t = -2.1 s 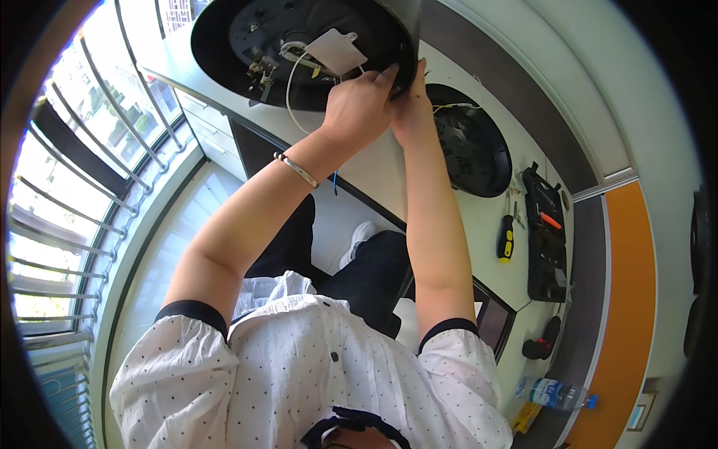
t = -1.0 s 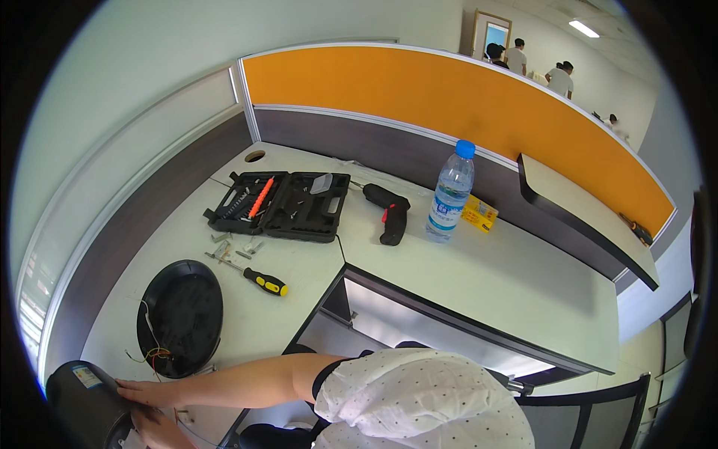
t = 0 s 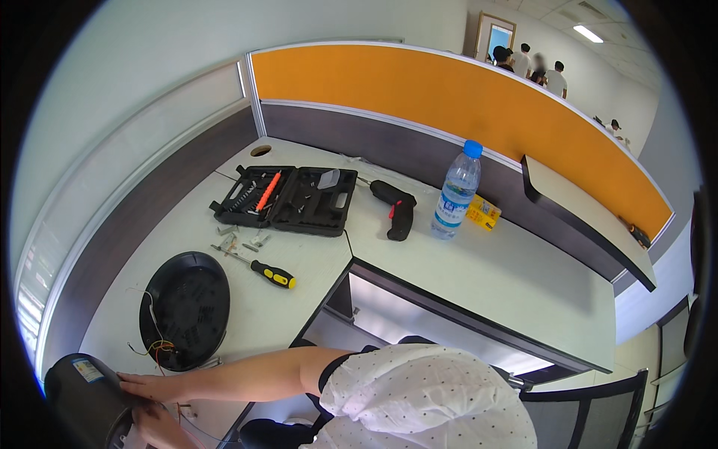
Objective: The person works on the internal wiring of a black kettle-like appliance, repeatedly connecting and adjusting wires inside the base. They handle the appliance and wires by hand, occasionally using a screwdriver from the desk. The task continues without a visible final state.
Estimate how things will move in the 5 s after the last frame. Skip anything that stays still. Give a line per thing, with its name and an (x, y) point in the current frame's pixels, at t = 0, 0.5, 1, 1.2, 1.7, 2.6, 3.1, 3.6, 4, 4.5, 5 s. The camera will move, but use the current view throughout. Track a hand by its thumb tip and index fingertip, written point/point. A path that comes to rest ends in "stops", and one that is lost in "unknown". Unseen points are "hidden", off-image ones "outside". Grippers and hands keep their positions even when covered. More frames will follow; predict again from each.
black rice cooker body: (88, 402) (88, 402) (87, 402) (93, 418) (105, 424) (133, 434) (136, 421) (137, 423) (133, 423) (132, 439) (134, 433)
left hand: (143, 399)/(139, 399) (141, 400)/(139, 401) (141, 399)/(139, 402) (148, 404)/(145, 410) (155, 404)/(145, 395) (173, 428)/(164, 422) (167, 406)/(158, 397) (170, 409)/(163, 400) (167, 408)/(160, 398) (160, 407)/(137, 396) (154, 395)/(133, 387)
right hand: (122, 383)/(116, 379) (122, 383)/(115, 381) (119, 383)/(112, 383) (120, 386)/(114, 393) (124, 370)/(119, 379) (120, 356)/(114, 364) (117, 350)/(113, 360) (117, 358)/(113, 364) (117, 357)/(114, 365) (119, 353)/(118, 370) (119, 361)/(118, 374)

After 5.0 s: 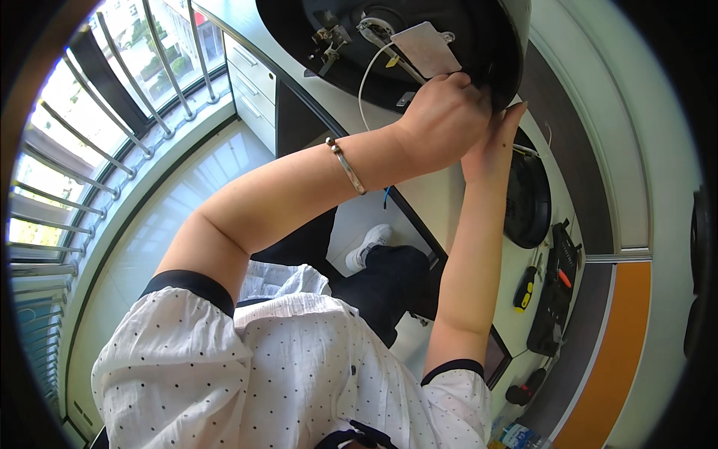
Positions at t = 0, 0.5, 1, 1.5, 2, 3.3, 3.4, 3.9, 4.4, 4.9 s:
black rice cooker body: (395, 47) outside (465, 23) (467, 35) (470, 38) (474, 41) (477, 46) (463, 35) (464, 34) (472, 43)
left hand: (464, 121)/(480, 95) (437, 108)/(442, 100) (413, 82)/(413, 77) (406, 70)/(403, 68) (416, 81)/(429, 64) (436, 98)/(434, 79) (441, 106)/(433, 84) (418, 89)/(424, 68) (418, 94)/(422, 77) (426, 99)/(430, 87)
right hand: (525, 105)/(480, 73) (481, 89)/(459, 68) (408, 130)/(438, 102) (404, 152)/(427, 108) (389, 147)/(428, 107) (424, 168)/(458, 148) (415, 171)/(455, 149) (397, 176)/(415, 146) (396, 179)/(413, 151) (398, 187)/(414, 156)

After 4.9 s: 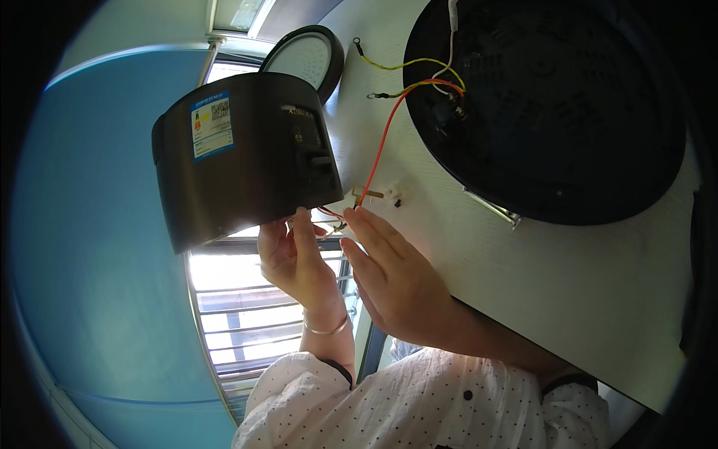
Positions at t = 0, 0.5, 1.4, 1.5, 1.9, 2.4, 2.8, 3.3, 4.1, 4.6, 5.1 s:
black rice cooker body: (245, 157) (242, 162) (252, 222) (255, 219) (251, 222) (259, 208) (256, 213) (258, 213) (245, 226) stops
small circuit board with blue wire: (367, 222) (367, 222) (367, 222) (367, 222) (367, 222) (367, 222) (367, 222) (367, 222) (363, 215) (398, 224) (387, 198)
red wire with connector: (352, 210) (352, 210) (352, 210) (352, 210) (352, 210) (352, 210) (352, 210) (352, 210) (353, 216) (372, 200) (369, 206)
left hand: (299, 211)/(290, 203) (311, 224)/(278, 202) (337, 232)/(323, 217) (346, 226)/(336, 209) (329, 228)/(319, 218) (330, 230)/(315, 214) (341, 197)/(331, 170) (341, 194)/(333, 169) (344, 222)/(337, 215) (355, 201)/(367, 182) (351, 191)/(363, 181)
right hand: (361, 279)/(353, 242) (379, 263)/(363, 234) (323, 176)/(341, 142) (324, 172)/(343, 147) (332, 158)/(355, 146) (325, 163)/(345, 151) (313, 166)/(329, 153) (316, 169)/(332, 154) (368, 216)/(348, 181) (372, 218)/(351, 181) (377, 222)/(354, 187)

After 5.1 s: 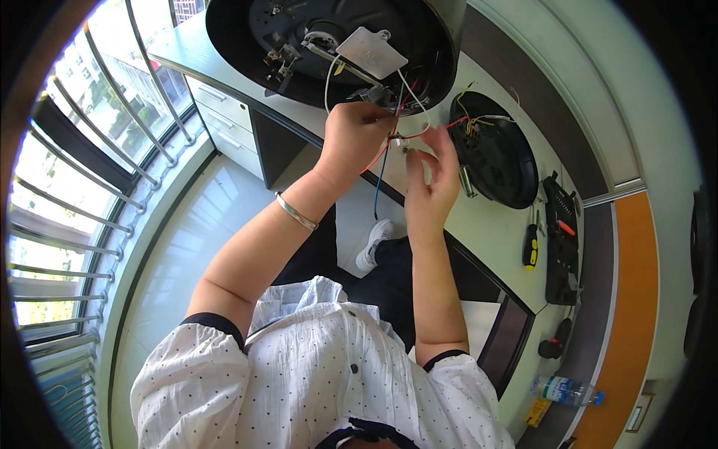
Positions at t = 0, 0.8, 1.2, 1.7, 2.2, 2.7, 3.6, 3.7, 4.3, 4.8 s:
small circuit board with blue wire: (389, 140) (382, 143) (375, 141) (370, 136) (373, 140) (364, 130) (345, 113) stops
left hand: (394, 118)/(390, 119) (372, 144)/(375, 127) (365, 162)/(370, 145) (364, 172)/(367, 160) (351, 146)/(352, 137) (327, 122)/(328, 121) (305, 84)/(308, 88) (305, 86)/(306, 90) (317, 89)/(315, 104) (309, 85)/(308, 98)
right hand: (415, 152)/(437, 127) (387, 166)/(388, 135) (386, 165)/(383, 133) (390, 147)/(378, 138) (391, 149)/(380, 140) (397, 151)/(391, 144) (389, 166)/(400, 147) (387, 168)/(397, 145) (350, 137)/(362, 102) (343, 132)/(352, 107)

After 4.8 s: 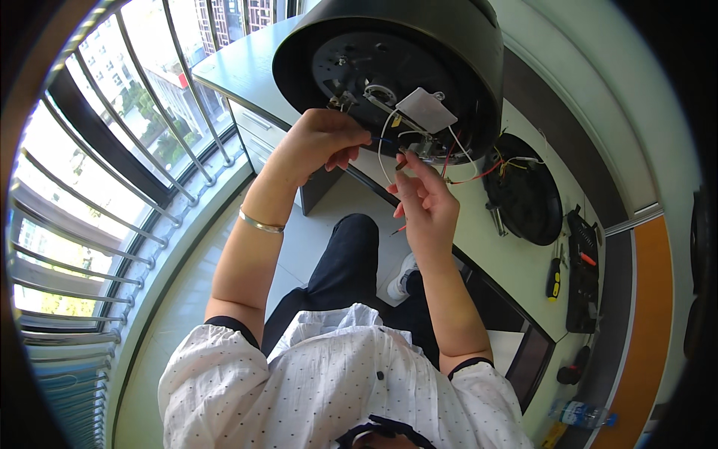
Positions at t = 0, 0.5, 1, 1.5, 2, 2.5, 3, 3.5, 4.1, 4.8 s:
small circuit board with blue wire: (402, 163) (405, 163) (395, 156) (379, 127) (381, 126) (378, 136) (382, 135) (385, 136) (393, 144) (396, 155)
left hand: (368, 133)/(365, 143) (373, 177)/(377, 147) (398, 175)/(403, 150) (379, 149)/(385, 131) (384, 143)/(390, 131) (387, 148)/(388, 136) (391, 148)/(389, 134) (392, 153)/(390, 143) (396, 157)/(396, 144) (397, 166)/(398, 154)
right hand: (397, 178)/(404, 154) (402, 181)/(411, 154) (390, 173)/(393, 149) (362, 189)/(370, 153) (308, 299)/(294, 271) (367, 338)/(346, 326) (380, 241)/(376, 231) (383, 223)/(379, 214) (388, 210)/(386, 200) (394, 200)/(402, 176)

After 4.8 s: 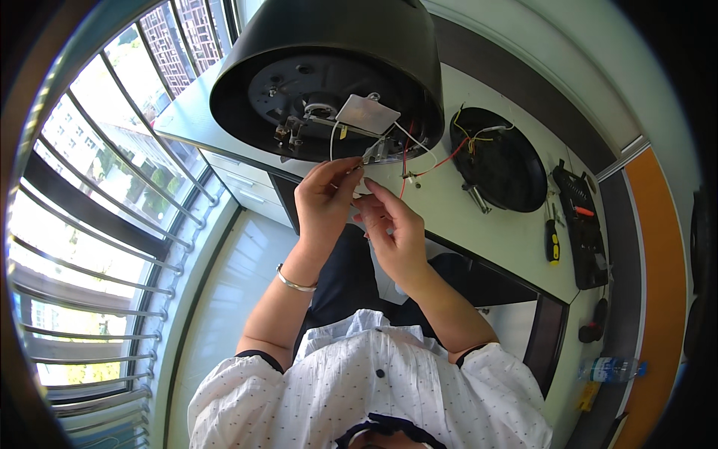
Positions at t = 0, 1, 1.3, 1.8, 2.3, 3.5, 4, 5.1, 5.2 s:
small circuit board with blue wire: (355, 164) (340, 152) (342, 149) (347, 146) (340, 142) (353, 157) (351, 151) (334, 144) (335, 142)
left hand: (358, 174)/(357, 163) (347, 162)/(346, 146) (351, 159)/(350, 148) (356, 159)/(356, 146) (347, 155)/(348, 144) (357, 181)/(357, 168) (343, 172)/(346, 159) (330, 163)/(331, 146) (332, 162)/(332, 147)
right hand: (362, 209)/(365, 183) (421, 140)/(438, 129) (422, 139)/(432, 128) (423, 137)/(431, 126) (422, 138)/(432, 126) (374, 202)/(377, 180) (351, 180)/(357, 150) (330, 176)/(347, 138) (330, 180)/(348, 137)

